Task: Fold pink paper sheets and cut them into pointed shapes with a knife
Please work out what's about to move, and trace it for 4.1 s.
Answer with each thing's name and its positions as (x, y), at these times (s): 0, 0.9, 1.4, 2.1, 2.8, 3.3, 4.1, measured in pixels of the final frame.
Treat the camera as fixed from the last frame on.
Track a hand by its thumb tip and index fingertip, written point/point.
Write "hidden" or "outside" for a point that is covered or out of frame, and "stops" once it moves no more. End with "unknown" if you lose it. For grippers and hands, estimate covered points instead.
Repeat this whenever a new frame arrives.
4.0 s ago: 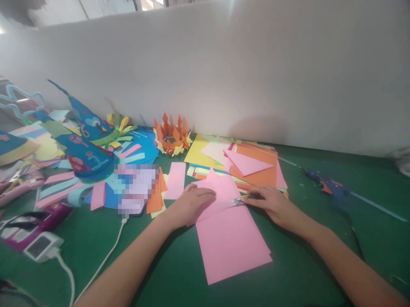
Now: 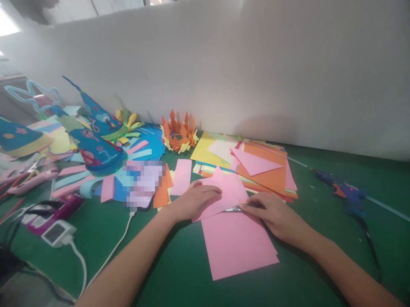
yellow utility knife: (250, 206) (238, 211) (234, 212) (236, 220) (271, 190) (294, 202) (294, 202)
pointed pink paper piece: (225, 190) (226, 190) (226, 190) (226, 190) (225, 189) (225, 190) (244, 164)
left hand: (213, 198)/(223, 200) (214, 198)/(224, 200) (213, 199)/(223, 200) (215, 198)/(224, 200) (219, 213)/(221, 186) (220, 213)/(225, 193) (204, 189)/(211, 185)
right hand: (253, 211)/(236, 208) (240, 216)/(225, 213) (236, 217)/(220, 214) (244, 226)/(226, 225) (261, 196)/(251, 188) (230, 189)/(223, 176) (258, 171)/(255, 160)

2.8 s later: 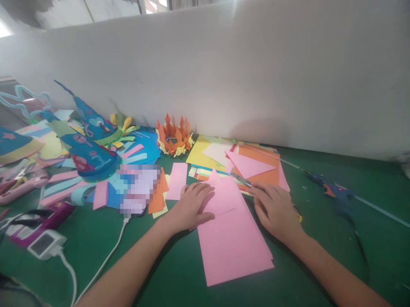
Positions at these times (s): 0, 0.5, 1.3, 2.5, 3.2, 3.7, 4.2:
pointed pink paper piece: (220, 193) (219, 194) (238, 167) (250, 156) stops
pink paper sheet: (233, 235) (233, 235) (233, 235) (231, 225) (230, 221) (228, 215) (228, 215)
pink paper strip: hidden hidden (195, 206) (171, 196) (173, 191) stops
left hand: (214, 216)/(216, 190) (215, 217)/(220, 196) (199, 193)/(206, 188) (209, 208)/(202, 182) (202, 187)/(196, 177) (205, 186)/(198, 183) (208, 187)/(202, 188)
right hand: (255, 199)/(245, 191) (225, 192)/(218, 179) (251, 174)/(248, 163) (235, 187)/(231, 176) (249, 178)/(247, 177) (239, 192)/(237, 193) (220, 218)/(217, 217)

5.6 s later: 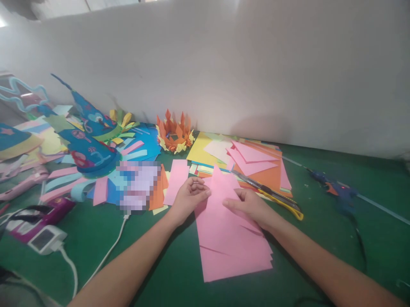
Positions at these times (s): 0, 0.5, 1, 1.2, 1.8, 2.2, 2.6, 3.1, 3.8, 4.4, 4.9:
pink paper sheet: (227, 217) (227, 218) (227, 218) (227, 218) (233, 230) (233, 233) (229, 235) stops
left hand: (213, 191)/(202, 184) (214, 191)/(204, 187) (214, 192)/(205, 189) (214, 194)/(208, 191) (219, 206)/(222, 193) (218, 211)/(223, 196) (208, 200)/(216, 190) (207, 202)/(213, 207) (202, 232)/(203, 214) stops
right hand: (223, 205)/(226, 204) (222, 203)/(225, 204) (222, 203)/(225, 205) (222, 203)/(224, 205) (224, 192)/(231, 201) (224, 192)/(233, 201) (221, 203)/(217, 191) (218, 212)/(208, 210) (216, 221)/(208, 213) stops

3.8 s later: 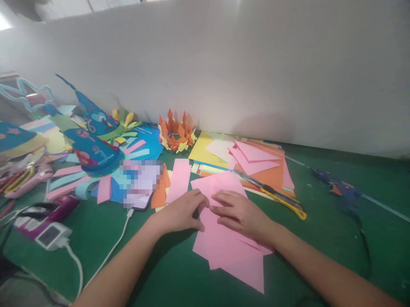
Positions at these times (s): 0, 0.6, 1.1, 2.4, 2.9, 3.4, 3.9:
left hand: (204, 231)/(205, 213) (205, 234)/(205, 212) (206, 233)/(206, 211) (205, 234)/(205, 213) (213, 213)/(214, 208) (211, 222)/(211, 211) (212, 223)/(210, 211)
right hand: (218, 220)/(210, 212) (217, 220)/(209, 212) (216, 220)/(208, 212) (215, 222)/(206, 214) (215, 221)/(207, 215) (217, 224)/(222, 207) (215, 227)/(214, 183)

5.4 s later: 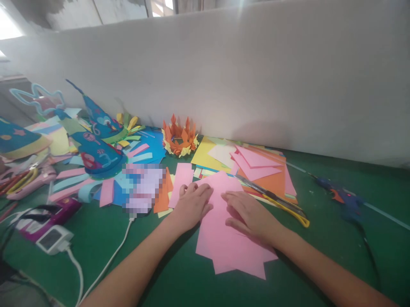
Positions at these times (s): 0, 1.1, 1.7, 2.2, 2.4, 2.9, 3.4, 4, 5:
pink paper sheet: (227, 230) (223, 220) (213, 211) (213, 209) (215, 190) (208, 172) (237, 217) (211, 216) (217, 220)
left hand: (211, 202)/(213, 193) (212, 194)/(215, 198) (197, 184)/(203, 188) (194, 184)/(200, 187) (188, 176)/(193, 178) (178, 169)/(180, 168) (205, 186)/(212, 190) (212, 198)/(215, 196) (212, 209)/(219, 210)
right hand: (225, 219)/(221, 200) (240, 218)/(238, 223) (240, 214)/(241, 222) (242, 213)/(246, 222) (242, 210)/(243, 216) (234, 229)/(228, 211) (246, 200)/(247, 187) (235, 226)/(226, 222) (242, 228)/(234, 221)

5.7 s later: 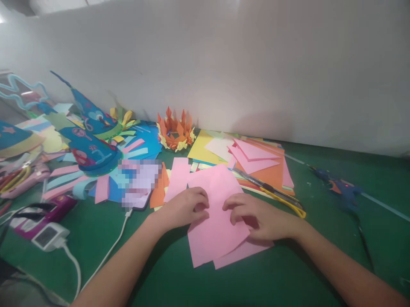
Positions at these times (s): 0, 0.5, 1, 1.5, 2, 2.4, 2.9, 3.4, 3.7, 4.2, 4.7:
pink paper sheet: (216, 213) (215, 196) (217, 194) stops
left hand: (208, 211)/(210, 211) (211, 201)/(213, 205) (207, 209)/(213, 202) (210, 202)/(217, 206) (208, 202)/(217, 205) (212, 205)/(220, 207) (211, 207)/(219, 207) (211, 205)/(220, 208) (213, 205)/(221, 207) (212, 204)/(220, 206) (210, 204)/(221, 203)
right hand: (244, 228)/(238, 229) (228, 205)/(237, 213) (224, 199)/(238, 205) (226, 200)/(238, 206) (229, 201)/(222, 190) (228, 202)/(222, 202) (229, 201)/(225, 202) (227, 216)/(217, 215) (226, 217)/(213, 215) (224, 218)/(213, 215) (225, 218)/(215, 212)

